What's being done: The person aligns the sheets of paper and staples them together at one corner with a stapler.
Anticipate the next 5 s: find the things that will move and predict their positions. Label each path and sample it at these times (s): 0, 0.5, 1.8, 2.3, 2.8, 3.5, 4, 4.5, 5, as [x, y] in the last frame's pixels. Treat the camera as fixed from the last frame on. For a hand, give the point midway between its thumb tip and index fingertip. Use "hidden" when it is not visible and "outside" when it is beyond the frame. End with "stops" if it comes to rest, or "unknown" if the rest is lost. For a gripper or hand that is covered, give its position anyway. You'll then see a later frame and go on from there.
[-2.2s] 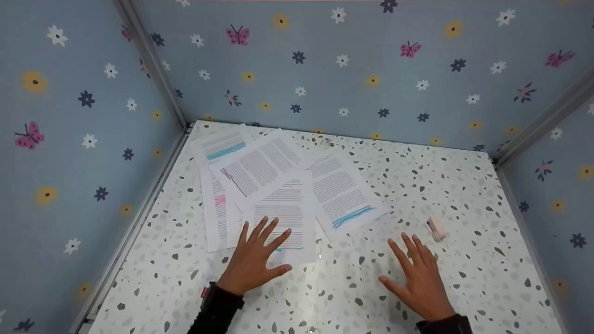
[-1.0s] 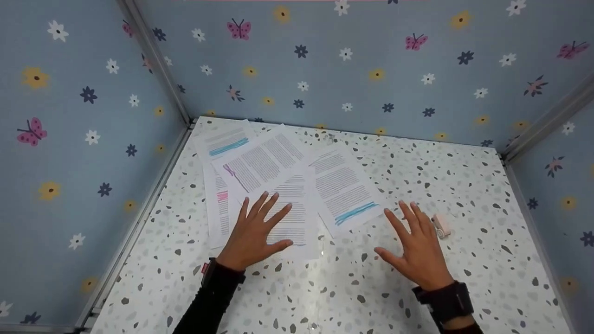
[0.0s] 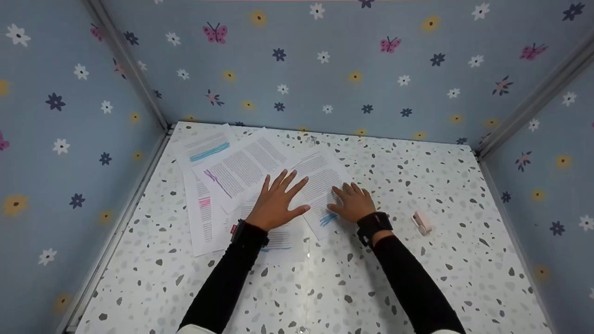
printed sheet with long blue highlight: [322, 187] [334, 192] [343, 202] [341, 202] [342, 202] [339, 201] [342, 202] [345, 204] [353, 204]
left hand: [301, 189] [292, 190] [301, 186] [300, 190] [300, 190] [301, 189] [304, 190] [307, 191] [315, 191]
right hand: [325, 192] [337, 204] [372, 186] [369, 193] [370, 193] [369, 191] [366, 190] [366, 193] [376, 194]

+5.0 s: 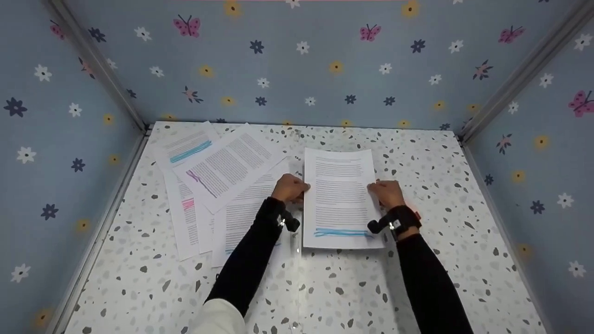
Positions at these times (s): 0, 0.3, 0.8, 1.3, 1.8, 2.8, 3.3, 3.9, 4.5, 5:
printed sheet with long blue highlight: [341, 197] [345, 205] [350, 220] stops
printed sheet with thin purple underline: [226, 166] [226, 166] [226, 166] [226, 166] [226, 166] [226, 166] [226, 166] [227, 165] [248, 171] [250, 181]
left hand: [302, 186] [306, 193] [312, 208] [309, 213] [308, 213] [309, 213] [298, 193] [246, 167] [256, 183] [258, 197]
right hand: [363, 185] [368, 194] [377, 210] [376, 212] [374, 212] [376, 213] [376, 205] [361, 196] [354, 200] [344, 203]

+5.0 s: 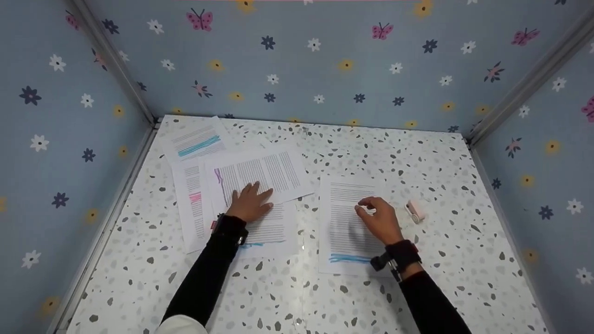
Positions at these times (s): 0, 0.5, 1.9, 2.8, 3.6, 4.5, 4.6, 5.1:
printed sheet with thin purple underline: [257, 176] [253, 185] [258, 197] [263, 200] [278, 188] [344, 184] [349, 187] [358, 204]
left hand: [265, 193] [272, 191] [223, 171] [230, 177] [236, 171] [299, 166] [304, 169] [322, 183]
right hand: [351, 201] [345, 203] [301, 185] [290, 189] [305, 176] [374, 172] [378, 174] [386, 189]

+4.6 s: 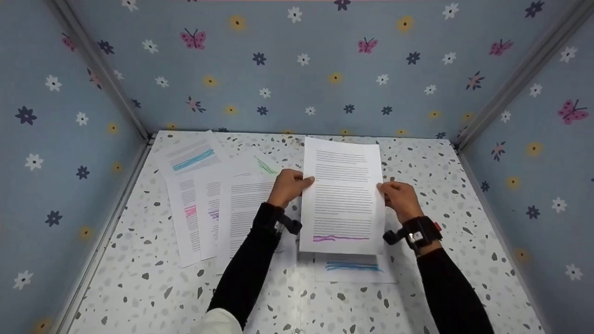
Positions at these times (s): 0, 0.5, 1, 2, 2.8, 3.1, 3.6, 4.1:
printed sheet with thin purple underline: [343, 195] [352, 210] [354, 222] [353, 229] stops
left hand: [298, 178] [316, 192] [316, 206] [314, 214] stops
right hand: [370, 181] [378, 195] [379, 207] [376, 215] stops

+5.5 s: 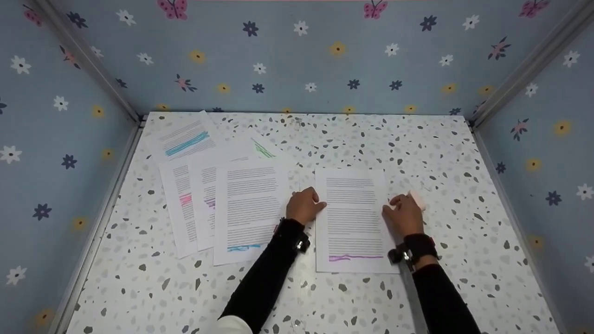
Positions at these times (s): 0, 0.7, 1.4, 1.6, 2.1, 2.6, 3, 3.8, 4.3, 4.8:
left hand: [314, 199] [314, 198] [291, 183] [269, 178] [214, 181] [198, 188] [203, 195] [208, 196] [209, 195] [212, 192]
right hand: [381, 202] [381, 201] [369, 184] [355, 175] [310, 170] [298, 172] [291, 179] [287, 181] [286, 177] [278, 185]

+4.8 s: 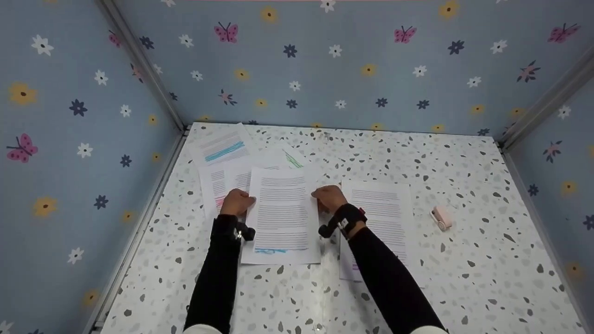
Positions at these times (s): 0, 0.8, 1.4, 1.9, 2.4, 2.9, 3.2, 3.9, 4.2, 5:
printed sheet with short blue scribble: [281, 214] [282, 216] [291, 203] [323, 200] [359, 210] [378, 222] [381, 226] stops
left hand: [244, 196] [244, 199] [248, 186] [281, 182] [317, 189] [334, 200] [337, 204] [339, 207] stops
right hand: [306, 193] [309, 193] [319, 182] [352, 178] [390, 189] [406, 201] [408, 206] stops

